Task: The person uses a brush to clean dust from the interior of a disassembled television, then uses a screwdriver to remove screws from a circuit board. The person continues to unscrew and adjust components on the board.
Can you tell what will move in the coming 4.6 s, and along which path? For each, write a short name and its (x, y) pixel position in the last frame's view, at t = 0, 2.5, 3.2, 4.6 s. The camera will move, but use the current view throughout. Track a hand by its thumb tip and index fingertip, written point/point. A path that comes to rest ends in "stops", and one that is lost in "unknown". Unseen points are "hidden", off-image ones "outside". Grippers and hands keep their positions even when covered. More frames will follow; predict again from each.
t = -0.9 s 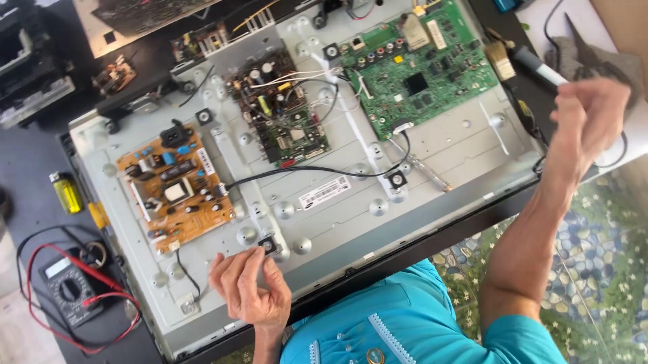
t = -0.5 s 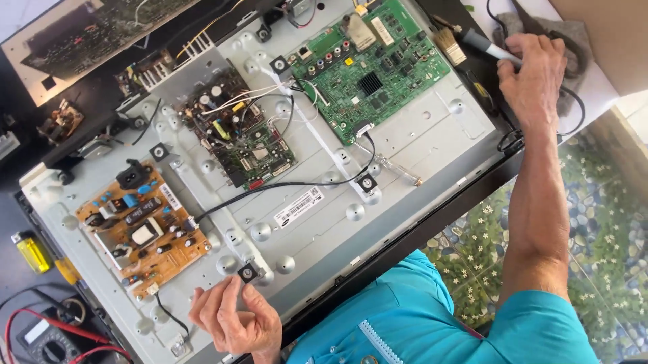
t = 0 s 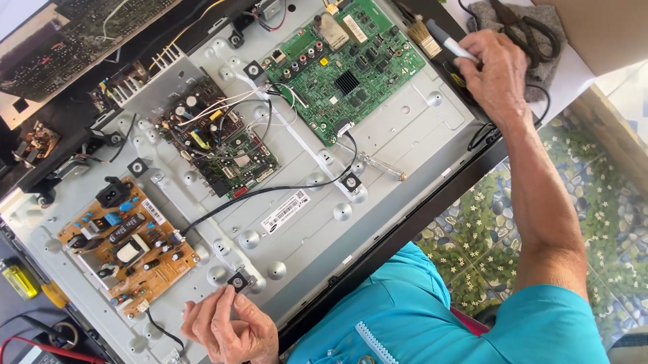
grey and white soldering iron: (453, 47) (330, 244) (257, 318) (317, 266)
left hand: (234, 296)/(232, 290) (320, 319)/(305, 246) (216, 352)/(248, 315) (293, 272)/(308, 258)
right hand: (464, 54)/(467, 48) (385, 224)/(378, 221) (381, 225)/(374, 213) (304, 337)/(224, 245)

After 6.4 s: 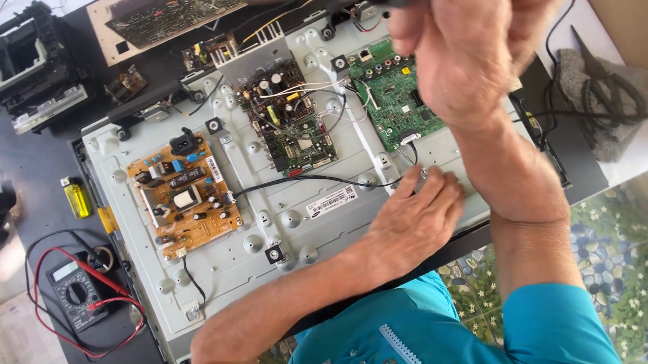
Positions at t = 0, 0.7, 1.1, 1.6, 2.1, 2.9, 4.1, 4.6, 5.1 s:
grey and white soldering iron: hidden (429, 55) (415, 63) (369, 48) (239, 28) (178, 82) (131, 66) (143, 111) (141, 123)
clear-handled screwdriver: (423, 173) (422, 157) (422, 148) (419, 159) (419, 166) stops
left hand: (438, 203)/(456, 183) (450, 195)/(449, 205) (429, 194)/(436, 187) (422, 206)/(440, 186) (315, 207)/(313, 200) (151, 167)/(132, 154) (106, 166)/(112, 155) (97, 174)/(99, 161) (100, 176)/(88, 156)
right hand: outside (373, 75)/(352, 37) (365, 75)/(351, 49) (323, 61)/(318, 40) (216, 46)/(202, 32) (149, 98)/(142, 85) (95, 91)/(107, 95) (121, 131)/(124, 126) (124, 140)/(117, 133)

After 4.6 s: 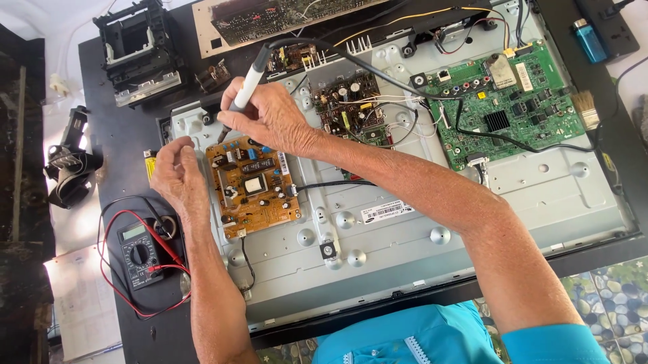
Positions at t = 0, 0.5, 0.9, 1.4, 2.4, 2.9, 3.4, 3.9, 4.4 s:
grey and white soldering iron: (241, 99) (234, 110) (258, 107) (286, 99) (475, 119) (500, 140) (540, 169) outside outside
left hand: (185, 149)/(188, 138) (186, 152)/(181, 133) (187, 153)/(187, 141) (188, 159)/(190, 141) (173, 154)/(175, 141) (161, 159)/(162, 149) (174, 157)/(179, 148) (177, 158)/(182, 149) (182, 156)/(188, 149)
right hand: (220, 114)/(223, 110) (218, 123)/(215, 115) (239, 120)/(238, 115) (263, 115)/(262, 104) (443, 131)/(441, 111) (488, 140)/(474, 131) (523, 169)/(520, 159) outside outside

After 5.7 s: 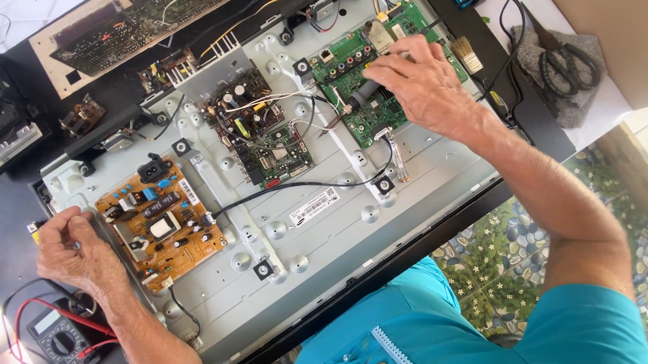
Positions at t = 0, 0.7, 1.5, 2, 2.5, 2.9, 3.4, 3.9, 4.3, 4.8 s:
grey and white soldering iron: (382, 79) (486, 39) outside (463, 28) stops
clear-handled screwdriver: (398, 159) (398, 159) (398, 159) (398, 159) (398, 159) (398, 159) (392, 163) (410, 171) (441, 203) (388, 218)
left hand: (69, 222)/(76, 210) (76, 222)/(78, 208) (66, 218)/(72, 207) (45, 232)/(41, 220) (50, 227)/(46, 217) (55, 225)/(55, 214) (56, 228)/(55, 215) (57, 228)/(56, 215) (56, 230)/(56, 215) (52, 226)/(56, 216)
right hand: (387, 76)/(368, 68) (490, 46)/(492, 34) (437, 2)/outside (289, 205)/(265, 218) (314, 126)/(312, 134) (470, 40)/(476, 45) (394, 185)/(391, 160) (431, 187)/(409, 179) (456, 252)/(449, 230) (432, 244)/(409, 230)

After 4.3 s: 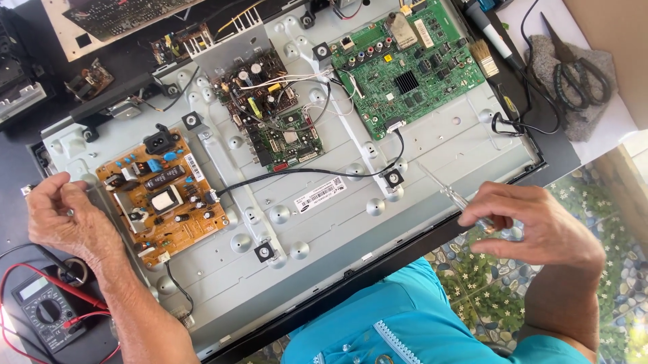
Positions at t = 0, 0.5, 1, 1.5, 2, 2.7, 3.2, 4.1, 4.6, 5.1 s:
clear-handled screwdriver: (458, 199) (411, 206) (99, 138) (86, 136) (81, 141) (77, 137) (78, 146) (83, 144) (85, 150) (86, 150)
left hand: (62, 192)/(64, 177) (59, 188)/(64, 177) (45, 198)/(29, 181) (62, 191)/(21, 164) (80, 182)/(26, 156) (82, 183)/(39, 158) (80, 185)/(40, 158) (80, 185)/(46, 158) (82, 184)/(54, 158) (82, 185)/(54, 160)
right hand: (469, 248)/(465, 226) (456, 234)/(436, 217) (105, 143)/(78, 133) (90, 139)/(72, 129) (89, 145)/(70, 136) (83, 140)/(62, 131) (84, 147)/(61, 139) (89, 146)/(73, 137) stops

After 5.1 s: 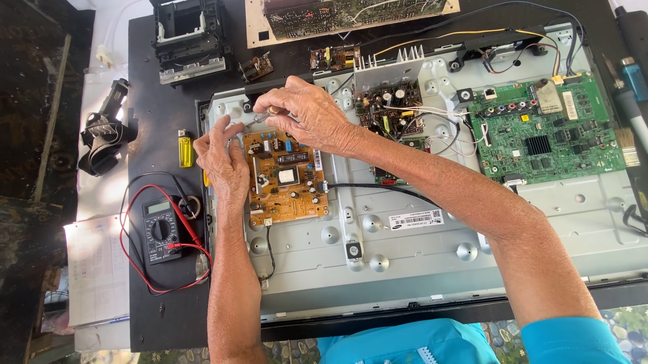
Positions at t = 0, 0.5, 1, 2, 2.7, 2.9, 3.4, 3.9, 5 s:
left hand: (233, 143)/(228, 118) (234, 143)/(229, 118) (235, 143)/(230, 118) (236, 144)/(232, 119) (233, 142)/(231, 121) (233, 141)/(233, 122) (232, 141)/(233, 121) (234, 140)/(233, 121) (235, 124)/(240, 125)

